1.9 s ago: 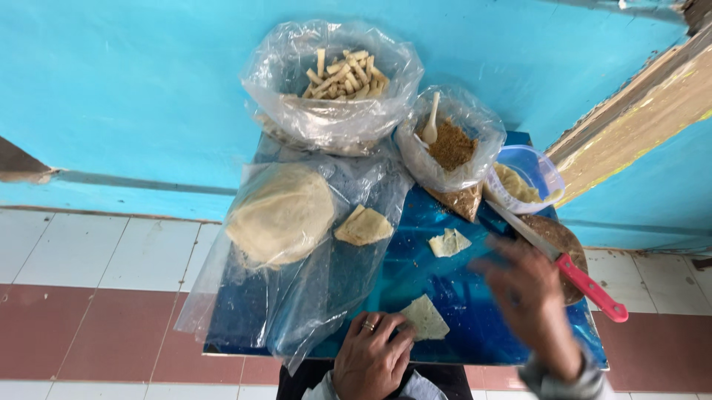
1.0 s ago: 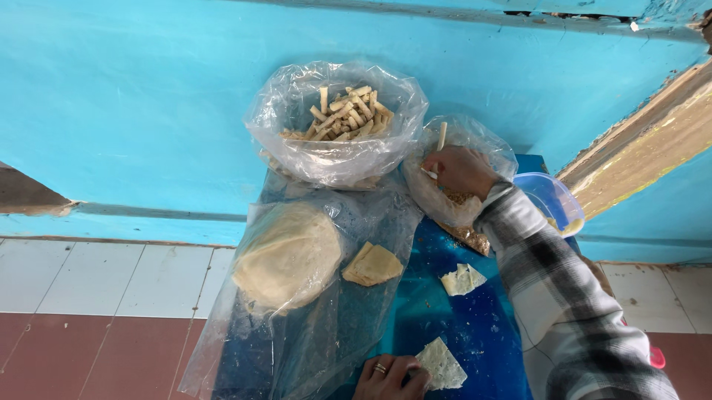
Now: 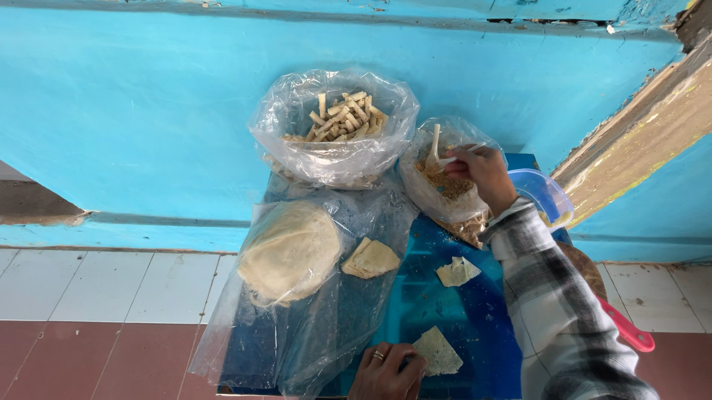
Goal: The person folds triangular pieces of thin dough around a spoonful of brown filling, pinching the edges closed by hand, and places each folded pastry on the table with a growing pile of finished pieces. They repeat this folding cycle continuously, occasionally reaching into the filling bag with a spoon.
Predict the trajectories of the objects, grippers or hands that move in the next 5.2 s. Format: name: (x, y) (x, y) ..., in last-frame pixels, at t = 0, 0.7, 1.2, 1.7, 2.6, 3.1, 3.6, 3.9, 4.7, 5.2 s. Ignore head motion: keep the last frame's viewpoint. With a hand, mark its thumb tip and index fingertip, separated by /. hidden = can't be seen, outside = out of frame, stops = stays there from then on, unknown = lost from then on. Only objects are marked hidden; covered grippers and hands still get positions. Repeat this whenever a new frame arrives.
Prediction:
small white plastic spoon: (452, 159) (475, 156) (472, 175) (452, 318) (452, 336) (452, 349) (501, 256) (450, 155) (436, 169) (436, 169)
triangular dough wrapper: (437, 352) (437, 352) (437, 352) (429, 330) (426, 331) (426, 339) (435, 339) (431, 341) (424, 332) (426, 335)
left hand: (420, 374)/(420, 368) (415, 363)/(416, 351) (414, 356)/(415, 347) (419, 331)/(417, 296) (421, 338)/(422, 309) (418, 352)/(418, 325) (433, 353)/(426, 340) (423, 362)/(422, 343) (398, 330)/(392, 325) (415, 341)/(411, 321)
right hand: (458, 149)/(450, 153) (488, 147)/(478, 150) (489, 164)/(476, 168) (458, 311)/(447, 310) (448, 339)/(441, 332) (453, 356)/(445, 348) (515, 263)/(511, 260) (474, 147)/(451, 123) (444, 335)/(449, 326) (438, 343)/(440, 326)

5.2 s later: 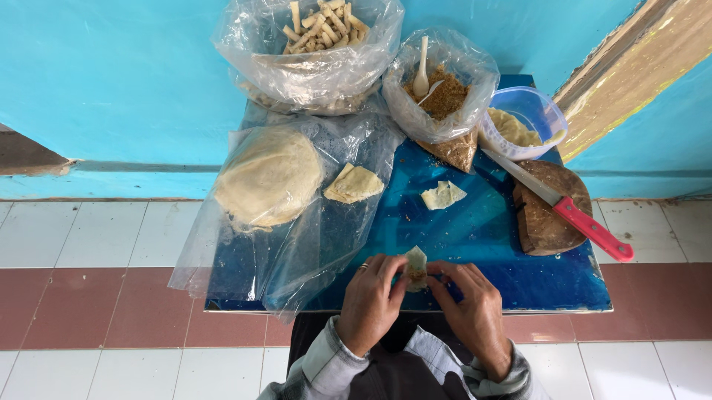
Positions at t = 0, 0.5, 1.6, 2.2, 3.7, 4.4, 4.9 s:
triangular dough wrapper: (415, 270) (415, 275) (416, 273) (417, 271) (415, 251) hidden hidden
left hand: (408, 281)/(404, 262) (411, 299)/(413, 287) (407, 274)/(402, 269) (410, 277)/(408, 273) (408, 252)/(413, 239) (373, 251)/(377, 243) (378, 237)/(384, 230)
right hand: (431, 282)/(433, 266) (426, 308)/(423, 289) (423, 295)/(418, 285) (424, 290)/(420, 280) (422, 272)/(422, 248) (376, 25)/(357, 19) (452, 186)/(451, 176)

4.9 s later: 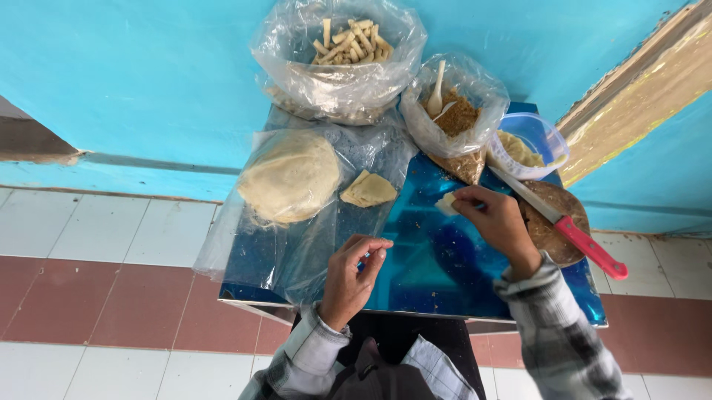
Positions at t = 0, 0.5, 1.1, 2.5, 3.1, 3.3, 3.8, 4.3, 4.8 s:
torn thin dough piece: (448, 203) (428, 246) (421, 242) (436, 183) stops
layered pale dough wedge: (369, 190) (369, 190) (369, 190) (377, 165) (406, 219) (411, 229) (437, 251) (424, 260) (423, 272)
left hand: (384, 248)/(390, 242) (419, 244)/(416, 240) (399, 251)/(400, 239) (359, 202)/(362, 197) (394, 220)/(389, 213) (389, 223)/(389, 218) (398, 252)/(403, 242) (380, 254)/(388, 252) (386, 267)/(396, 263)
right hand: (456, 206)/(455, 196) (438, 236)/(436, 225) (437, 227)/(433, 219) (389, 156)/(383, 159) (414, 211)/(406, 206) (418, 225)/(427, 212) (414, 248)/(419, 234) (433, 251)/(423, 248) (425, 266)/(427, 254)

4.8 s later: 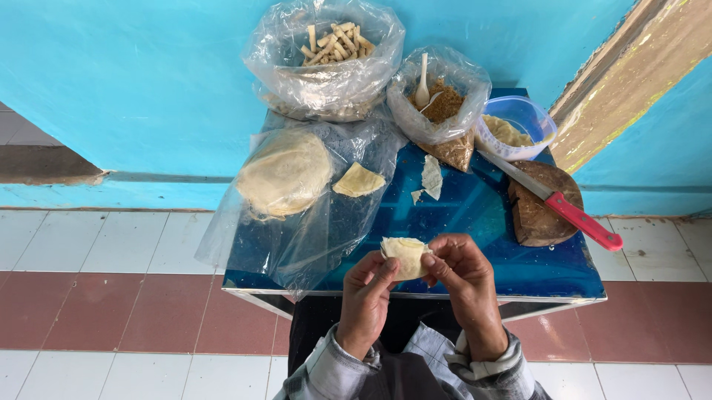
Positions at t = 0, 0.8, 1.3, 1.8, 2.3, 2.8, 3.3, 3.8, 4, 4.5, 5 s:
layered pale dough wedge: (405, 257) (411, 259) (409, 266) (409, 265) (409, 264) (405, 268) (393, 268) (367, 187) (366, 190) (371, 197) (359, 191)
triangular dough wrapper: hidden hidden hidden hidden hidden (422, 279) (429, 268) (418, 251) (424, 263) (429, 273) (429, 273)
left hand: (390, 264)/(400, 259) (403, 271)/(406, 267) (397, 280)/(398, 266) (404, 278)/(406, 266) (403, 277)/(403, 267) (402, 279)/(402, 274) (368, 254)/(369, 255) (355, 168)/(351, 172) (349, 177)/(346, 180) (356, 187)/(350, 188) (338, 189)/(335, 181)
right hand: (430, 261)/(431, 249) (420, 281)/(423, 263) (418, 287)/(421, 270) (418, 279)/(421, 267) (423, 274)/(423, 268) (436, 273)/(427, 266) (446, 260)/(440, 257) (409, 266)/(418, 254) (434, 268)/(434, 253) (508, 177)/(512, 163) (509, 177)/(516, 164)

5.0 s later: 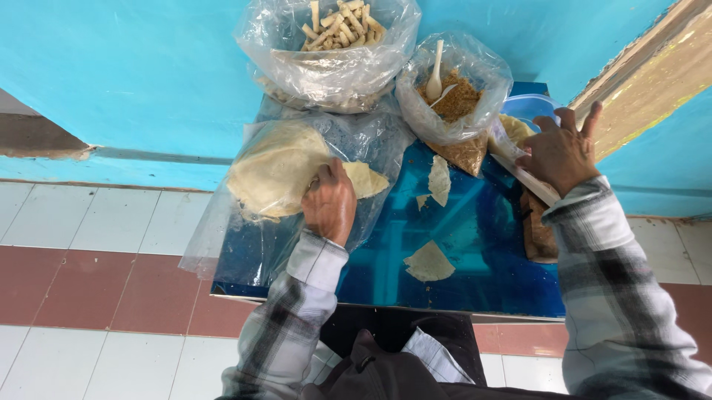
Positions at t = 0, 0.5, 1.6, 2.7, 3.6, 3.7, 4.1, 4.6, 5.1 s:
torn thin dough piece: (439, 180) (439, 180) (439, 180) (425, 213) (423, 219) (424, 222) (435, 240) (433, 188) (419, 221)
left hand: (339, 172)/(336, 164) (421, 294)/(424, 274) (433, 293)/(435, 276) (399, 217)/(408, 217) (413, 206)/(417, 203) (411, 209)/(417, 206) (423, 245)/(422, 228) (419, 193)/(422, 187) (407, 225)/(403, 199)
right hand: (517, 167)/(526, 154) (459, 251)/(434, 236) (476, 249)/(456, 241) (457, 222)/(442, 207) (430, 226)/(430, 179) (432, 226)/(430, 182) (444, 236)/(448, 183) (449, 202)/(455, 171) (444, 225)/(442, 190)

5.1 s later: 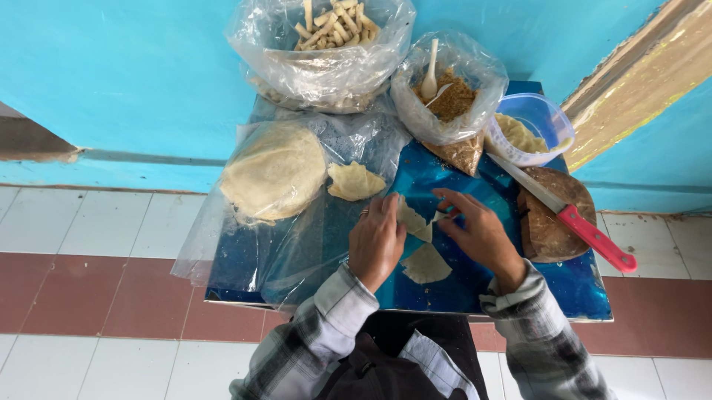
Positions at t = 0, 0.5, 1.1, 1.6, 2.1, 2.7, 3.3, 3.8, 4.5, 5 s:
torn thin dough piece: (414, 221) (421, 234) (429, 235) (423, 236) stops
left hand: (402, 225)/(397, 199) (418, 267)/(421, 248) (426, 271)/(427, 251) (421, 268)/(424, 251) (409, 259)/(411, 246) (427, 308)/(433, 289) (418, 309)/(426, 291) (420, 313)/(428, 295) (420, 317)/(430, 301) (424, 318)/(436, 301)
right hand: (439, 224)/(435, 189) (453, 240)/(425, 221) (467, 228)/(440, 218) (452, 237)/(456, 218) (461, 234)/(445, 214) (438, 312)/(439, 274) (458, 322)/(452, 297) (457, 291)/(450, 274) (498, 290)/(487, 270) (531, 173)/(538, 159)

